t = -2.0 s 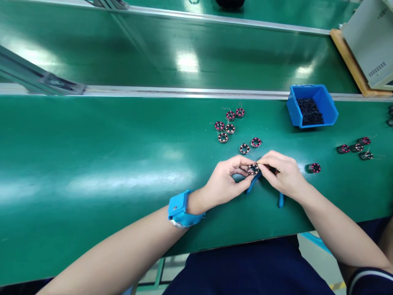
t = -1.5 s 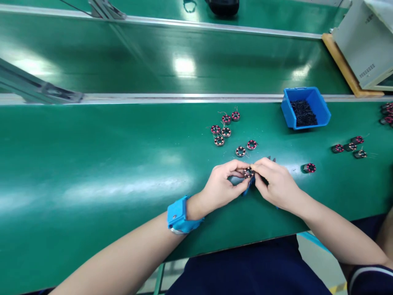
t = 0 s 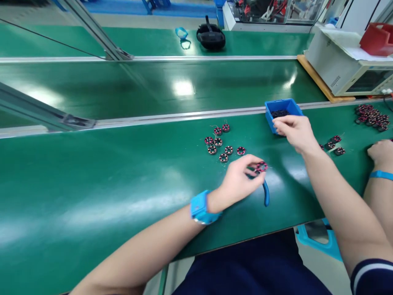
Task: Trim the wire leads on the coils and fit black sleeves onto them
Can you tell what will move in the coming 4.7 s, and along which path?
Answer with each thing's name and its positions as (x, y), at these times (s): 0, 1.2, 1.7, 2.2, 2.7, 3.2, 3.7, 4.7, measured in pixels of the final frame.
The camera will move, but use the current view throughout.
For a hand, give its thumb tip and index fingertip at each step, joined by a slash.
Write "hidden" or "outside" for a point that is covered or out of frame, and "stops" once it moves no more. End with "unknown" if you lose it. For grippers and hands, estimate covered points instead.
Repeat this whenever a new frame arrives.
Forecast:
wire-wound ring coil: (261, 167) (241, 171) (242, 171) (242, 172) (239, 172) (225, 158) stops
left hand: (266, 174)/(266, 165) (248, 178)/(238, 173) (248, 178)/(238, 172) (247, 178)/(239, 173) (245, 177)/(239, 173) (232, 168)/(228, 156) (283, 192)/(281, 166) (262, 183)/(267, 161)
right hand: (273, 124)/(269, 125) (247, 163)/(248, 160) (246, 167)/(244, 163) (249, 169)/(247, 173) (247, 171)/(240, 172) (257, 100)/(264, 70) (337, 150)/(355, 142) (284, 123)/(282, 117)

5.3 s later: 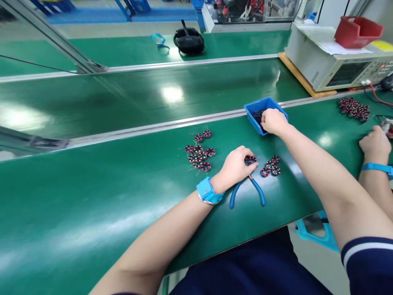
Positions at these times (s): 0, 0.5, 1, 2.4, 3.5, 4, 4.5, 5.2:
wire-wound ring coil: (250, 160) (218, 178) (221, 177) (223, 181) (215, 167) stops
wire-wound ring coil: (265, 172) (265, 172) (265, 172) (265, 172) (265, 172) (265, 172) (265, 173) (215, 185)
left hand: (257, 163)/(255, 159) (223, 184)/(219, 174) (223, 183)/(223, 172) (228, 186)/(225, 180) (253, 179)/(268, 165) (266, 181)/(272, 164) (275, 180)/(273, 171) (229, 194)/(229, 178)
right hand: (264, 123)/(263, 121) (232, 168)/(233, 171) (230, 174)/(225, 175) (228, 177)/(224, 182) (256, 122)/(260, 121) (263, 124)/(262, 117) unknown

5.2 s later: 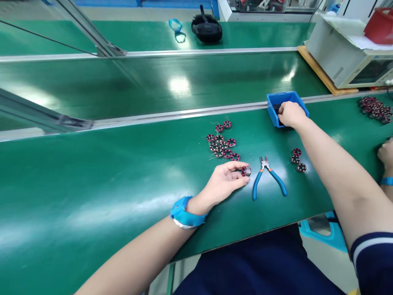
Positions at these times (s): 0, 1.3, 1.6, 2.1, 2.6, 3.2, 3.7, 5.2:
left hand: (252, 182)/(249, 168) (250, 178)/(246, 170) (250, 180)/(246, 170) (251, 178)/(244, 170) (251, 177)/(243, 170) (251, 178)/(243, 170) (250, 178)/(243, 170) (285, 152)/(304, 142)
right hand: (281, 117)/(280, 114) (251, 172)/(246, 171) (259, 164)/(255, 166) (249, 161)/(252, 158) (248, 164)/(251, 161) (249, 163)/(253, 160) (253, 166)/(248, 159) (284, 121)/(281, 117)

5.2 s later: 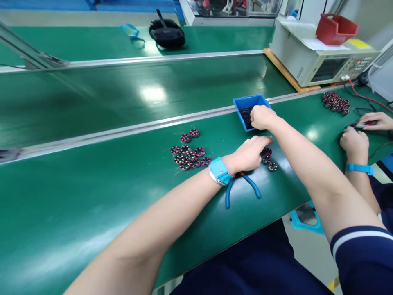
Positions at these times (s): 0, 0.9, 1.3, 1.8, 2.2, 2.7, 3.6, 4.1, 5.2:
wire-wound ring coil: (267, 152) (217, 187) (213, 180) stops
left hand: (257, 155)/(274, 143) (227, 191)/(217, 188) (224, 184)/(212, 183) (226, 185)/(213, 185) (226, 185)/(214, 184) (226, 185)/(214, 184) (227, 185)/(214, 184) (226, 185)/(213, 184) (220, 187)/(216, 180)
right hand: (255, 123)/(252, 119) (223, 168)/(224, 171) (219, 168)/(219, 172) (217, 171)/(217, 176) (218, 171)/(217, 175) (219, 172)/(218, 176) (218, 172)/(218, 176) (220, 172)/(218, 177) (227, 177)/(227, 182)

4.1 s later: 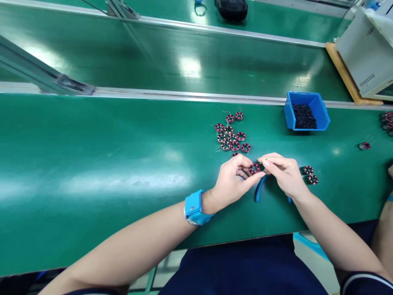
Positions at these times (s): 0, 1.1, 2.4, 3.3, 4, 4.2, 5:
wire-wound ring coil: (255, 169) (255, 169) (254, 170) (255, 173) (257, 173) (257, 174) (245, 161)
left hand: (264, 176)/(251, 172) (263, 177)/(258, 169) (262, 178)/(253, 170) (262, 180)/(256, 173) (263, 181)/(257, 174) (263, 182)/(259, 175) (248, 168)/(249, 159)
right hand: (263, 162)/(257, 166) (264, 169)/(260, 173) (265, 167)/(267, 172) (266, 170)/(268, 174) (267, 174)/(262, 173) (265, 172)/(261, 175) (294, 142)/(288, 133)

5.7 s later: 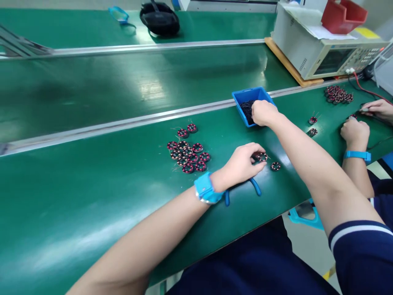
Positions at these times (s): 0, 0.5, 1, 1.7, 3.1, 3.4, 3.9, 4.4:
wire-wound ring coil: (260, 157) (209, 178) (206, 178) (206, 178) (213, 181) (215, 182) (202, 173) (198, 172)
left hand: (264, 165)/(266, 159) (217, 181)/(214, 173) (217, 183)/(210, 177) (218, 182)/(210, 178) (218, 187)/(218, 178) (218, 187)/(218, 180) (211, 179)/(210, 164) (274, 170)/(281, 155)
right hand: (255, 117)/(254, 112) (257, 112)/(254, 113) (211, 170)/(211, 169) (210, 167)/(208, 169) (220, 177)/(218, 181) (219, 178)/(216, 182) (253, 118)/(246, 113) (256, 118)/(253, 112)

